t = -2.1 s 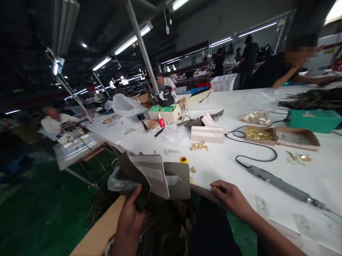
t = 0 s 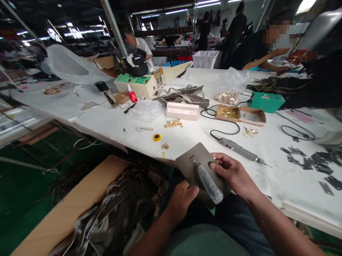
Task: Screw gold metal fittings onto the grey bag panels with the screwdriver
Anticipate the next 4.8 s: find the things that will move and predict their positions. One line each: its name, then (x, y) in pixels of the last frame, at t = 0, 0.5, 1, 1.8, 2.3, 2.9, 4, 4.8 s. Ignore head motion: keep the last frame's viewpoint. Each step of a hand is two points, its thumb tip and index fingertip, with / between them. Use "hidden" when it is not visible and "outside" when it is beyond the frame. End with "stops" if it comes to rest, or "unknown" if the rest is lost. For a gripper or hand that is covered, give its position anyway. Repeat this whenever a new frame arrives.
grey bag panel with plastic-wrapped handle: (203, 174) (182, 184) (175, 184) (186, 177) (196, 179) (198, 179) (202, 176) (204, 174)
gold metal fitting: hidden hidden (166, 147) (190, 166) (202, 173) (203, 174) (207, 177) (208, 174)
left hand: (199, 187)/(204, 186) (180, 177)/(180, 174) (173, 179)/(176, 177) (187, 177)/(189, 176) (200, 184)/(201, 181) (203, 184)/(204, 182) (203, 184)/(206, 173) (209, 186)/(210, 175)
right hand: (210, 165)/(206, 158) (178, 152)/(180, 151) (166, 149)/(168, 148) (192, 170)/(191, 169) (201, 178)/(206, 177) (202, 178)/(206, 177) (210, 181)/(210, 184) (210, 177)/(211, 180)

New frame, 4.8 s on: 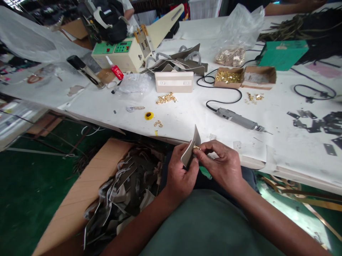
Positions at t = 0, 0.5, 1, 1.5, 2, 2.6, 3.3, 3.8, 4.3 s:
grey bag panel with plastic-wrapped handle: (191, 149) (189, 151) (194, 153) (196, 162) (195, 157) (203, 152) (196, 150) (194, 150) (193, 149)
left hand: (196, 159)/(198, 149) (198, 164)/(197, 152) (208, 178)/(194, 146) (198, 140)/(193, 128) (202, 133)/(200, 126) (202, 132)/(202, 122) (200, 133)/(203, 129) stops
right hand: (198, 151)/(199, 153) (197, 156)/(194, 155) (194, 167)/(194, 154) (209, 143)/(206, 143) (206, 134)/(206, 135) (204, 131)/(207, 134) (208, 127)/(210, 126) (273, 106)/(271, 109) (297, 126)/(293, 125)

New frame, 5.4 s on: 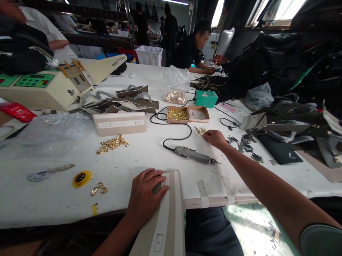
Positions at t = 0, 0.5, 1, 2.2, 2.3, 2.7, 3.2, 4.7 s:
grey bag panel with plastic-wrapped handle: (161, 217) (161, 217) (165, 205) (168, 220) (168, 220) (170, 223) stops
grey electric screwdriver: (194, 155) (194, 155) (194, 155) (194, 155) (194, 155) (194, 155) (194, 155) (186, 154)
small gold screw: (203, 134) (203, 135) (202, 135) (197, 149) (181, 171) (166, 184) (165, 183) (167, 185)
right hand: (205, 137)/(204, 138) (203, 137)/(204, 137) (203, 137)/(203, 138) (196, 150)/(198, 151) (182, 171)/(185, 172) (168, 185)/(169, 187) (166, 185)/(171, 185) (161, 168)/(172, 171)

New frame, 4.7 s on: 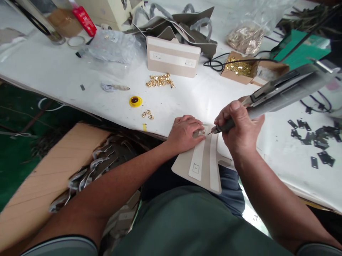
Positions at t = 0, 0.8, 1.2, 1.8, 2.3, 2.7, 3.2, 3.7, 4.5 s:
grey bag panel with plastic-wrapped handle: (198, 160) (199, 161) (199, 161) (198, 161) (198, 153) (215, 152) (202, 170) (185, 176) (132, 167)
grey electric screwdriver: (278, 96) (255, 104) (249, 105) (239, 105) (240, 102) (232, 122) (234, 126) stops
left hand: (204, 137)/(204, 130) (205, 137)/(204, 131) (205, 137)/(204, 131) (205, 136)/(204, 131) (204, 138)/(203, 131) (204, 138)/(202, 119) (185, 151)/(174, 135) (157, 163)/(146, 151) (124, 170)/(133, 162)
right hand: (234, 102)/(234, 115) (218, 106)/(219, 122) (210, 112)/(216, 121) (206, 113)/(213, 123) (214, 110)/(214, 118) (228, 125)/(233, 117) (243, 179)/(241, 163) (211, 180)/(208, 166) (147, 119)/(152, 119)

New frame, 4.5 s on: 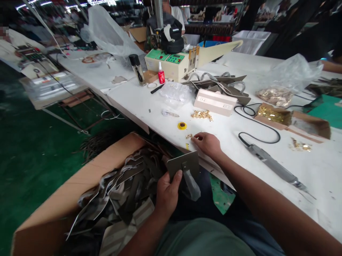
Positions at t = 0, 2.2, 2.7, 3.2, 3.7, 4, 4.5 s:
grey bag panel with plastic-wrapped handle: (184, 171) (242, 175) (248, 202) (244, 196) (239, 190) (241, 189) (237, 184)
gold metal fitting: (191, 137) (242, 171) hidden hidden hidden hidden hidden
small gold screw: hidden hidden (246, 228) (240, 216) (236, 204) (237, 204) (233, 195)
left hand: (181, 170)/(184, 167) (252, 209)/(246, 178) (242, 179)/(247, 170) (251, 170)/(243, 153) (241, 166)/(239, 150) (242, 165)/(241, 151) (244, 164)/(249, 157)
right hand: (193, 138)/(194, 140) (237, 197)/(244, 174) (258, 178)/(244, 175) (261, 175)/(252, 174) (249, 168)/(253, 174) (248, 167)/(249, 169) (248, 166)/(251, 166)

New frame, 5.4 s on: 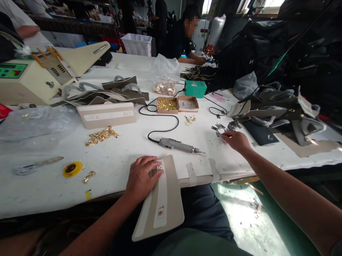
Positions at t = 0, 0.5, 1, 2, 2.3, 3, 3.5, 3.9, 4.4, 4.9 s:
grey bag panel with plastic-wrapped handle: (160, 197) (160, 198) (161, 199) (162, 200) (162, 200) (162, 200) (163, 199) (166, 197) (169, 199) (169, 202)
small gold screw: (160, 213) (161, 213) (162, 214) (163, 217) (163, 216) (163, 216) (165, 216) (167, 210) (171, 211) (170, 214)
small gold screw: hidden hidden hidden (188, 124) (188, 124) (188, 129) (188, 130) (190, 129) (160, 168) (161, 168)
right hand: (223, 137)/(222, 137) (220, 138)/(221, 139) (220, 138)/(223, 140) (188, 127)/(188, 127) (188, 127)/(188, 127) (190, 131)/(190, 133) (190, 131)/(190, 133) (190, 130)/(192, 131) (161, 170)/(163, 172) (162, 169)/(164, 171)

